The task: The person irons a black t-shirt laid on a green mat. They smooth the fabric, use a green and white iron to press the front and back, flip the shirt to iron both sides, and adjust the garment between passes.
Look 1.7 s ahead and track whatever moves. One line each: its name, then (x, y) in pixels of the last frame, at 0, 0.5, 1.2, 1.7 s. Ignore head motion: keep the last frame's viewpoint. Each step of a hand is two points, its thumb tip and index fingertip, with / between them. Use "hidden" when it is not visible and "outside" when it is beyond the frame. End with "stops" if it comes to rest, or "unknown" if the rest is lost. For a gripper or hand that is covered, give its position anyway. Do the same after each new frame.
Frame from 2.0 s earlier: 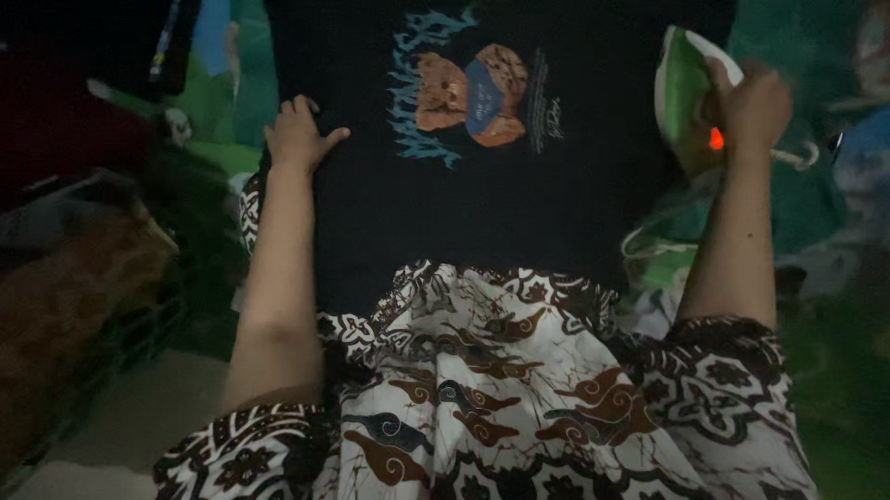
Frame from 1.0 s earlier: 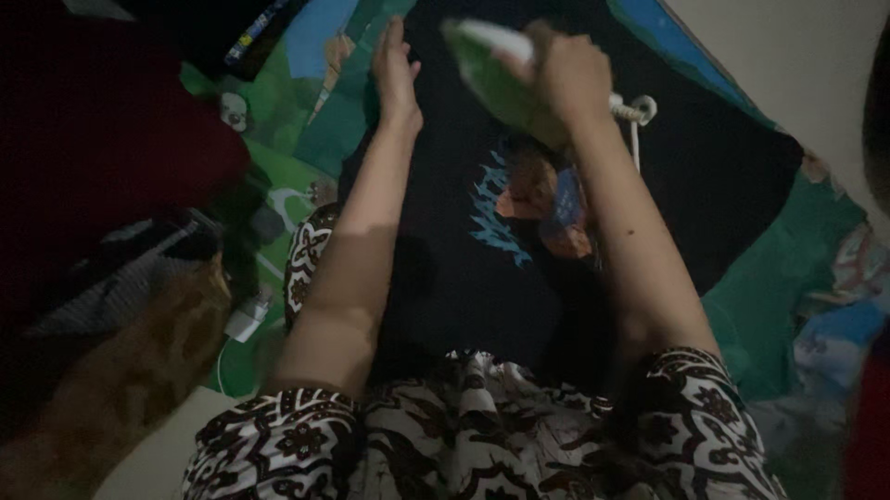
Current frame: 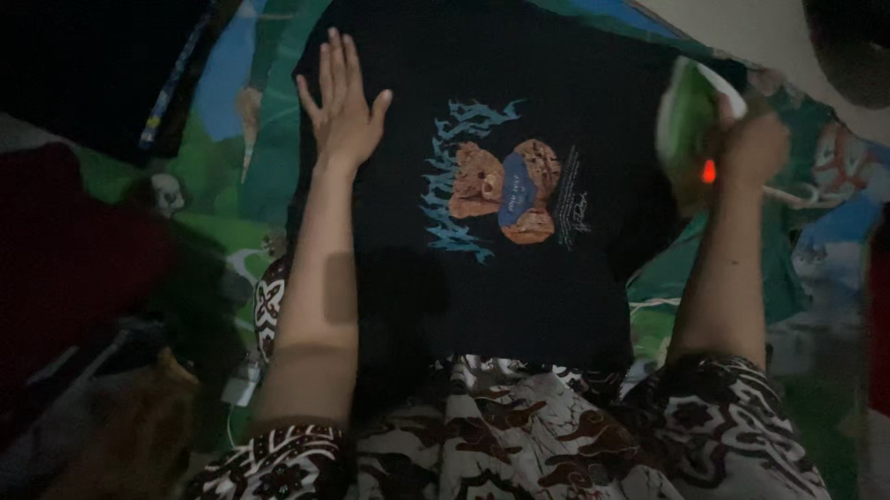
green and white iron: (698, 128) (642, 87) (592, 50) (739, 143)
left hand: (386, 92)/(347, 40) (331, 79)/(334, 69) (308, 84)/(323, 75) (302, 83)/(314, 64)
right hand: (720, 93)/(744, 112) (640, 68)/(674, 57) (586, 15)/(622, 9) (758, 117)/(781, 128)

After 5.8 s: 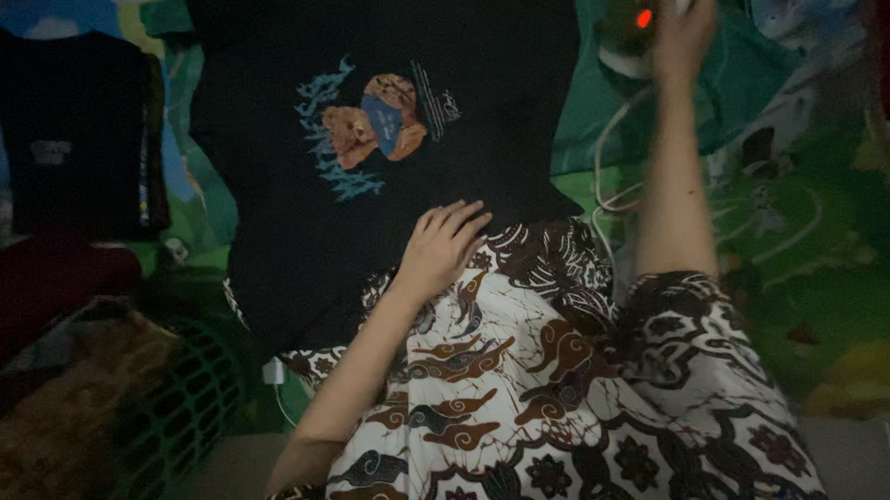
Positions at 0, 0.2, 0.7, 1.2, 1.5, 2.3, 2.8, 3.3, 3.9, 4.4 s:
green and white iron: hidden (652, 28) (662, 35) outside stops
black t-shirt with teddy bear print: (389, 132) (389, 132) (389, 132) (368, 159) (342, 174) (319, 145) (315, 119) outside outside (329, 8)
left hand: (481, 242)/(485, 216) (490, 246)/(488, 232) (492, 243)/(490, 216) (484, 217)/(437, 186) (420, 193)/(425, 180) (267, 277)/(256, 266) (231, 217)/(223, 218) (81, 78)/(96, 92) (108, 28)/(116, 23) (153, 67)/(161, 77)

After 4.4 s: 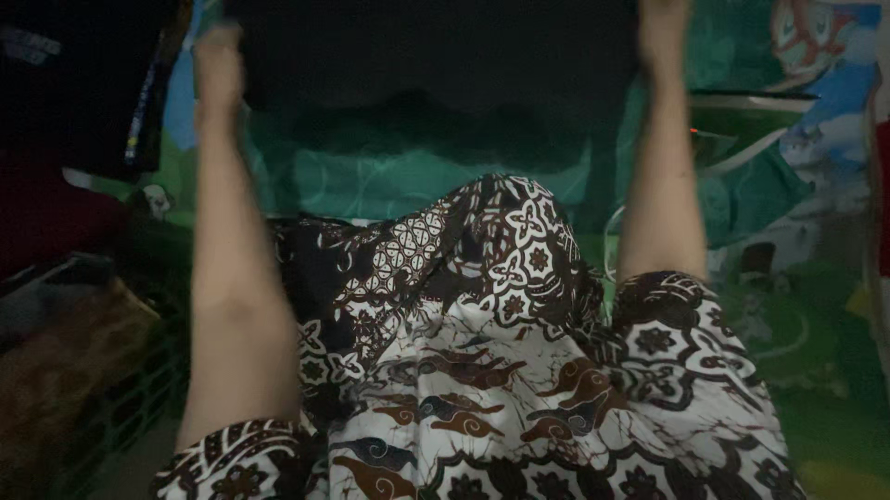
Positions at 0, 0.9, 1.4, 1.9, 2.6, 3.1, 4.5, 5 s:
green and white iron: (730, 132) (730, 132) (730, 132) (664, 102) (562, 90) (569, 46) (463, 165) (558, 159)
black t-shirt with teddy bear print: (438, 42) (436, 95) (433, 82) (419, 2) (419, 2) (419, 2) (390, 97) (415, 98)
left hand: (246, 35)/(246, 44) (256, 137)/(262, 138) (255, 142)/(253, 139) (261, 140)/(219, 122) (320, 141)/(269, 106) (323, 138)/(266, 103) (227, 147)/(230, 141) (228, 146)/(232, 153)
right hand: outside (604, 170)/(612, 171) (637, 186)/(664, 199) (657, 97)/(689, 80) (567, 50)/(589, 49) outside/(604, 10) (434, 174)/(448, 149) (552, 133)/(577, 135)

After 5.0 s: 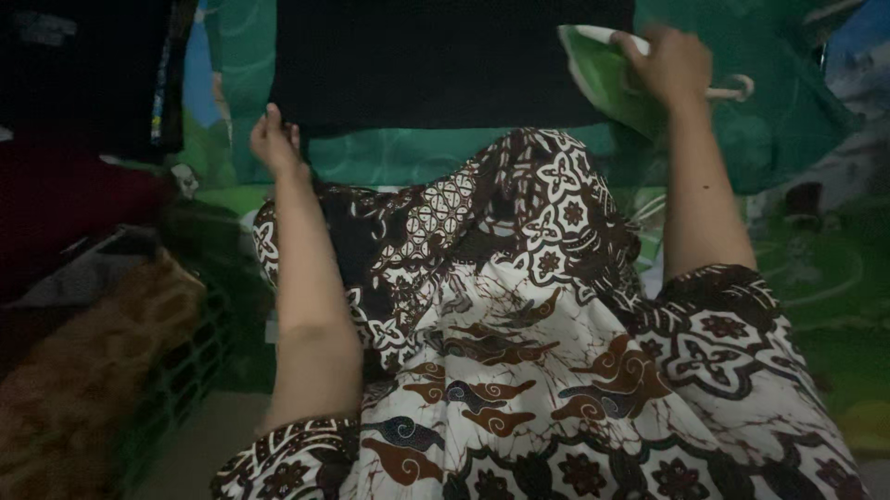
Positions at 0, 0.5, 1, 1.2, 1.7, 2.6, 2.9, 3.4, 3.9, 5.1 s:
green and white iron: (619, 76) (383, 36) (318, 38) (344, 74) (583, 71) outside outside (681, 49) outside (774, 14)
black t-shirt with teddy bear print: (452, 35) (480, 13) (474, 8) (480, 17) (451, 18) outside outside outside outside outside
left hand: (271, 107)/(276, 115) (267, 109)/(270, 110) (263, 106)/(269, 105) (263, 105)/(269, 104) (257, 109)/(264, 109) (405, 113)/(355, 72) (406, 115)/(356, 73) (405, 117)/(364, 73) (403, 119)/(369, 78) (306, 89)/(277, 74)
right hand: (615, 41)/(642, 42) (361, 10)/outside (291, 19)/outside (325, 84)/(330, 55) (593, 50)/(612, 33) outside outside (680, 21)/(710, 21) outside (619, 79)/(660, 57)

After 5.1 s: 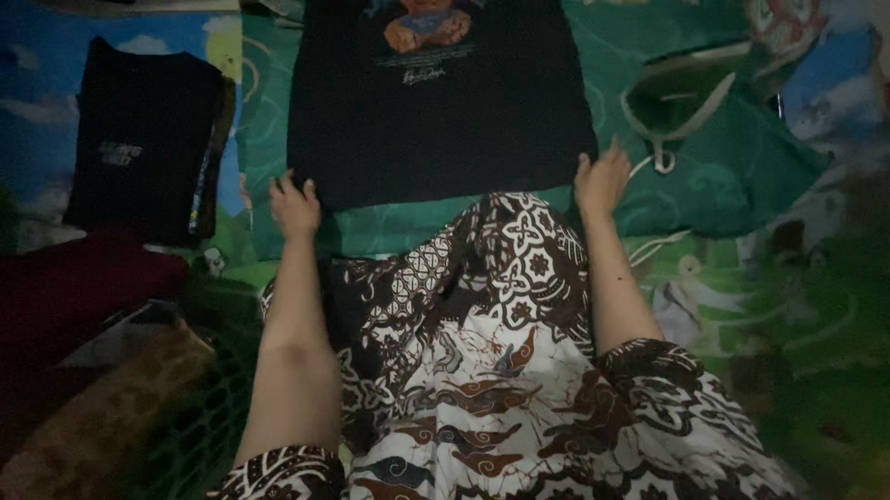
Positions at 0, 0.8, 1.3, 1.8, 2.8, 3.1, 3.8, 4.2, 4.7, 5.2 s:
green and white iron: (679, 94) (679, 94) (679, 94) (679, 94) (612, 60) (488, 120) (463, 118) (289, 162) (489, 99) (504, 131)
black t-shirt with teddy bear print: (431, 58) (434, 115) (455, 191) (459, 205) (442, 189) (435, 196) (419, 199) (413, 201) (420, 200) (420, 202)
left hand: (309, 183)/(284, 172) (213, 179)/(221, 171) (274, 318)/(276, 320) (314, 229)/(311, 251) (276, 164)/(260, 167) (273, 180)/(278, 188) (248, 192)/(254, 194) (248, 193)/(255, 197) stops
right hand: (583, 158)/(616, 139) (674, 168)/(682, 157) (730, 250)/(738, 262) (673, 187)/(709, 186) (634, 76)/(668, 42) (496, 93)/(521, 74) (473, 89)/(493, 76) (288, 168)/(292, 138) (512, 64)/(524, 52) (519, 103)/(544, 97)

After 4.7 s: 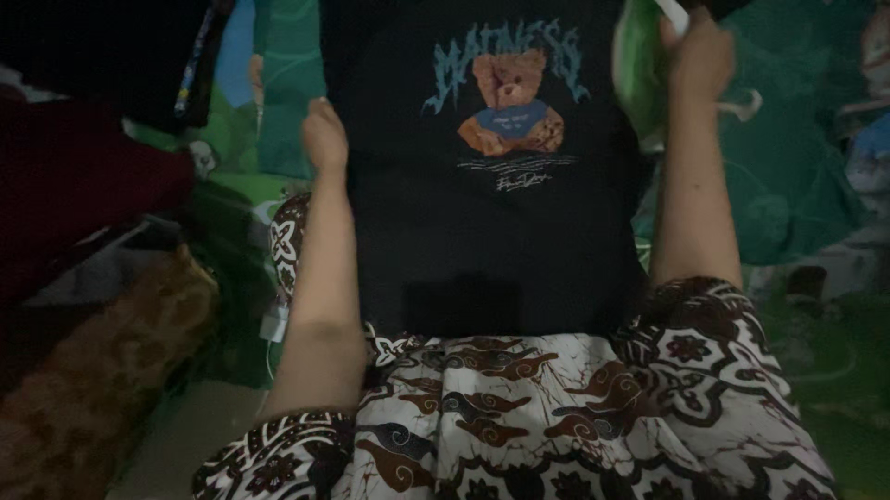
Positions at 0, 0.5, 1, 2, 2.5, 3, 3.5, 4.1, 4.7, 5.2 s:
green and white iron: (654, 58) (661, 101) (634, 73) (767, 127) (770, 127) (784, 115) stops
black t-shirt with teddy bear print: (503, 153) (502, 155) (498, 148) (505, 149) (503, 152) (503, 151) (502, 144) (431, 154) (403, 162) (434, 153)
left hand: (322, 99)/(328, 110) (324, 101)/(327, 110) (336, 112)/(335, 119) (366, 137)/(357, 131) (371, 137)/(356, 129) (370, 135)/(356, 127) (356, 126)/(365, 102) (250, 106)/(234, 82) (534, 119)/(556, 110) (535, 114)/(546, 97)
right hand: (671, 23)/(689, 12) (671, 71)/(699, 73) (644, 37)/(663, 20) (800, 97)/(818, 101) (779, 140)/(798, 134) (675, 165)/(706, 155) (639, 166)/(660, 143) (610, 126)/(609, 113) (608, 55)/(625, 52) (625, 65)/(639, 63)

